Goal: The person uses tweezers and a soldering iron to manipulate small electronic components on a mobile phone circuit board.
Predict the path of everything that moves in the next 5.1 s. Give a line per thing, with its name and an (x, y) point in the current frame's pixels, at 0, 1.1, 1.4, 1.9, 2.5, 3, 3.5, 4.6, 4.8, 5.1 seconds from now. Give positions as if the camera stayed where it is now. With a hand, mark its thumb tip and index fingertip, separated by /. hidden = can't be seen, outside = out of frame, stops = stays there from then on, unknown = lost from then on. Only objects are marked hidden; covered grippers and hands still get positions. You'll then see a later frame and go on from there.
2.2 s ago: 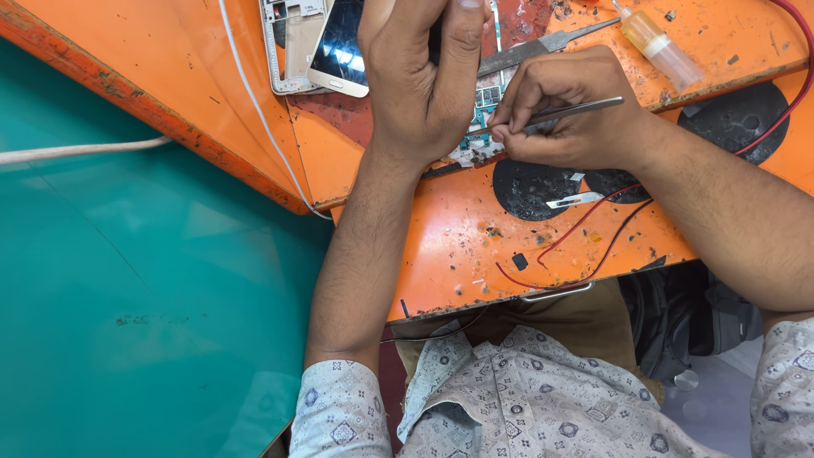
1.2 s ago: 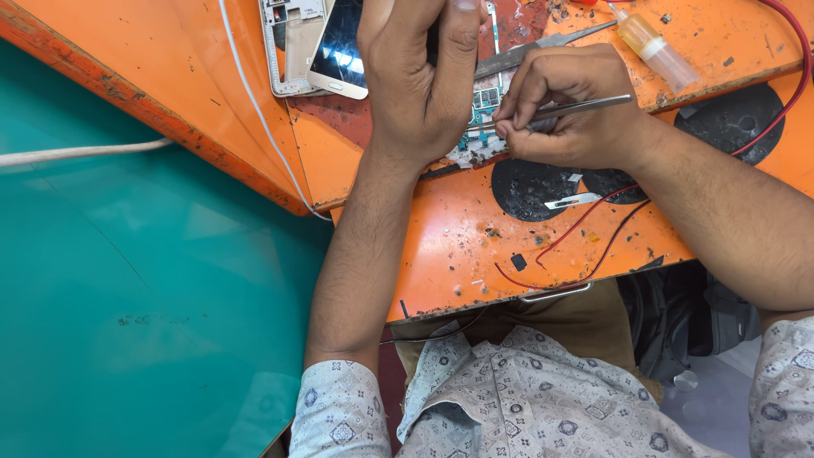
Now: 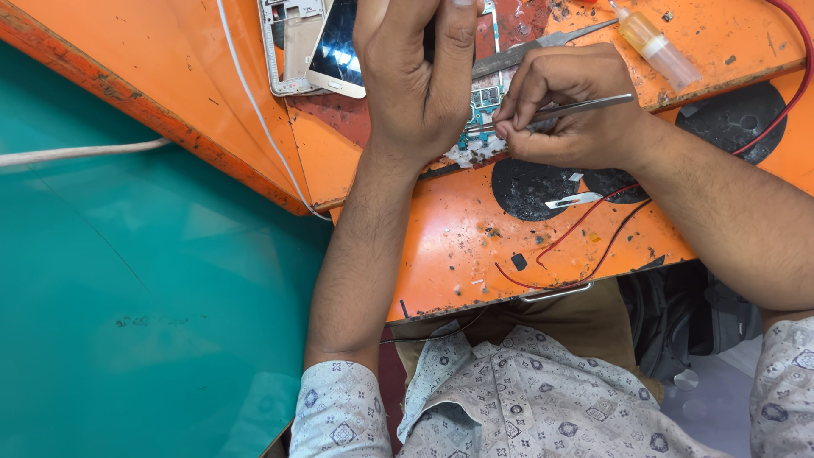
metal tweezers: (551, 113) (552, 114) (552, 114) (550, 114) (568, 103) (563, 108) hidden (562, 108) stops
right hand: (502, 128)/(531, 123) (502, 130)/(531, 124) (502, 127)/(531, 124) (501, 130)/(530, 124) (515, 113)/(537, 104) (513, 119)/(534, 109) unknown

